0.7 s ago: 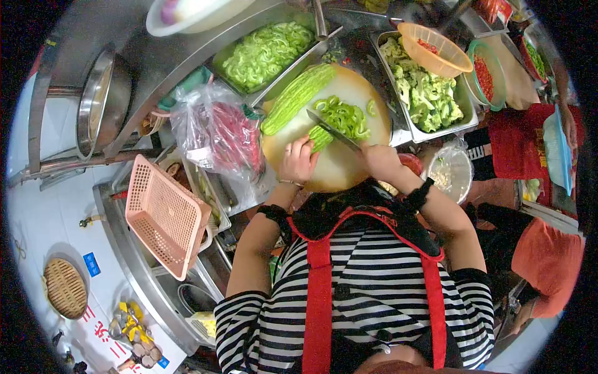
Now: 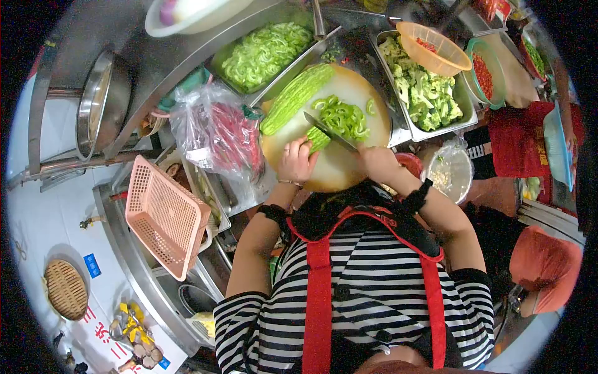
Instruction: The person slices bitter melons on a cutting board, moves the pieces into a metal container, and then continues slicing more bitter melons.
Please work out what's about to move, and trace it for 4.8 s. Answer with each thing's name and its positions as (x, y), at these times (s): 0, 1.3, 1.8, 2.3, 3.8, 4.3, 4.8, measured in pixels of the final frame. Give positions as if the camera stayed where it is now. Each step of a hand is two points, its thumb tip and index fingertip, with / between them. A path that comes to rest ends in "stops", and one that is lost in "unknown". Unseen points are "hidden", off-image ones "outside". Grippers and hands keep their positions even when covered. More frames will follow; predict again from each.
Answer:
steel cleaver: (331, 132) (368, 115) (358, 96) (352, 85) (334, 129) stops
cut bitter melon half: (316, 141) (297, 144) (297, 144) (297, 144) (321, 140) stops
bunch of bitter melon slices: (343, 118) (344, 115) (336, 82) hidden hidden hidden hidden
left hand: (316, 152)/(310, 142) (354, 122)/(332, 100) (345, 92)/(335, 76) (301, 122)/(293, 109) (317, 153)/(311, 139) (319, 154)/(313, 138) (323, 155)/(316, 140)
right hand: (361, 159)/(365, 151) (387, 150)/(390, 142) (362, 132)/(361, 119) (375, 125)/(379, 120) (366, 157)/(369, 152) (369, 155)/(369, 145) (364, 157)/(368, 152)

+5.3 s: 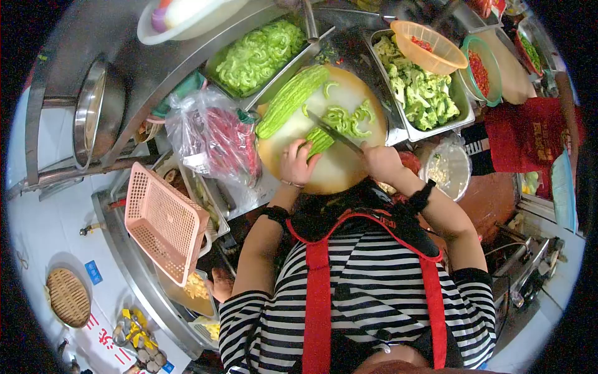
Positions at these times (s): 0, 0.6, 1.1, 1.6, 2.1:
right hand: (367, 158)/(368, 152) (361, 155)/(365, 151) (352, 157)/(360, 152) (352, 156)/(360, 150) (356, 164)/(358, 157)

